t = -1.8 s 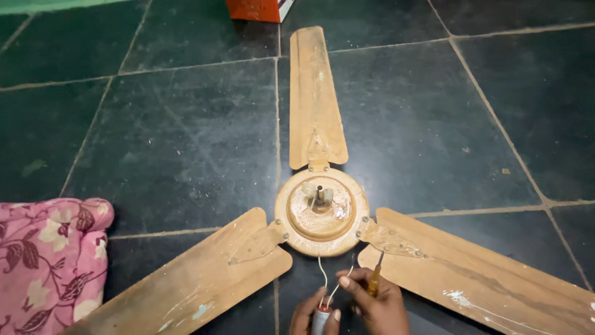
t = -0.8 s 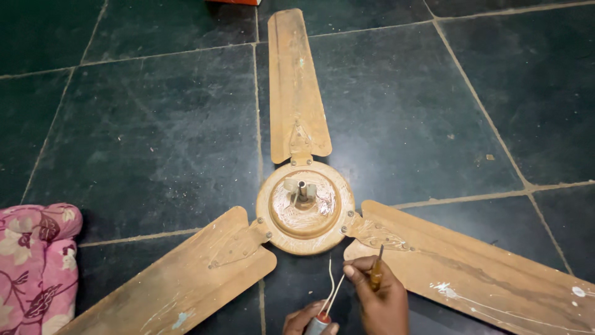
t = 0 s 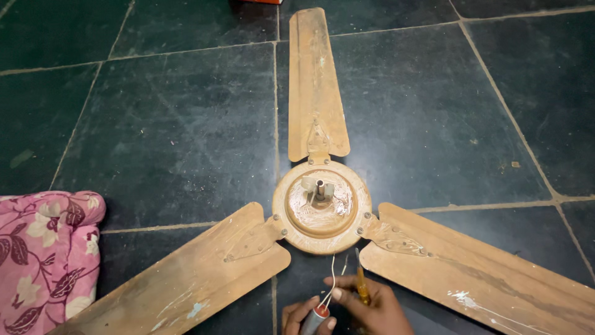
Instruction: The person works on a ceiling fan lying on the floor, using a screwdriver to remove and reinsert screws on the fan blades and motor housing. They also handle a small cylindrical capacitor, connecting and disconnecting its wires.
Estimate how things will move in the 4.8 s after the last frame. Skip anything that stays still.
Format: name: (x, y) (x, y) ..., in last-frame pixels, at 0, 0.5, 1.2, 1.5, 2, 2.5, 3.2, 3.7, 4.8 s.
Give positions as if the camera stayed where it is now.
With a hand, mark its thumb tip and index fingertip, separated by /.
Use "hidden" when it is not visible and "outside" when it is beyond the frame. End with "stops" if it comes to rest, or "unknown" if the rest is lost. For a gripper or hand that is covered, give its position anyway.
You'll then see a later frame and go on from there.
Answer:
silver cylindrical capacitor with white wires: (314, 321) (311, 318) (312, 319) (338, 328) (269, 320) (294, 313) (317, 288) (353, 283) (313, 241)
yellow-handled screwdriver: (362, 283) (362, 285) (383, 272) (380, 274) (395, 268) (314, 295) (348, 272) (453, 249) (440, 264)
left hand: (330, 316)/(315, 301) (326, 316)/(308, 300) (331, 316)/(315, 300) (354, 322)/(340, 310) (255, 313)/(259, 295) (279, 312)/(280, 304) (291, 287)/(295, 281) (335, 282)/(337, 274) (290, 237)/(291, 235)
right hand: (336, 294)/(332, 284) (333, 294)/(331, 288) (352, 276)/(354, 273) (359, 270)/(364, 268) (369, 267)/(363, 267) (293, 325)/(295, 298) (319, 287)/(324, 273) (447, 264)/(459, 233) (463, 254)/(458, 245)

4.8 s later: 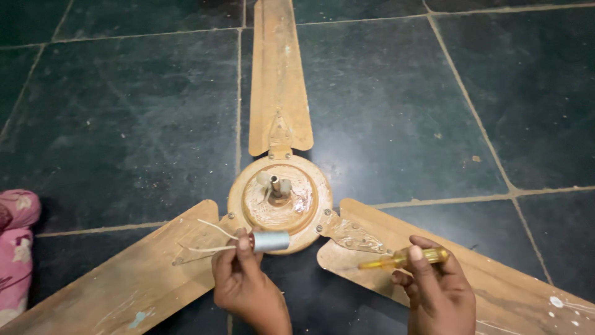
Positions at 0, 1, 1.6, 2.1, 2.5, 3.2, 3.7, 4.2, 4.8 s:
silver cylindrical capacitor with white wires: (270, 242) (320, 267) (315, 270) (325, 250) (220, 225) (257, 164) (241, 186) (246, 208) (262, 228)
yellow-handled screwdriver: (398, 261) (358, 266) (355, 267) (356, 255) (352, 257) (355, 250) (352, 252) (345, 255) (352, 255)
left hand: (244, 239)/(246, 237) (255, 261)/(264, 250) (238, 267)/(246, 256) (335, 261)/(324, 237) (227, 231)/(209, 218) (252, 164)/(254, 157) (232, 190)/(241, 183) (237, 214)/(244, 207) (255, 235)/(253, 221)
right hand: (419, 250)/(415, 241) (336, 262)/(330, 266) (330, 262)/(325, 269) (350, 254)/(332, 256) (341, 252)/(329, 248) (344, 251)/(333, 247) (341, 252)/(331, 249) (333, 256)/(323, 254) (340, 255)/(330, 252)

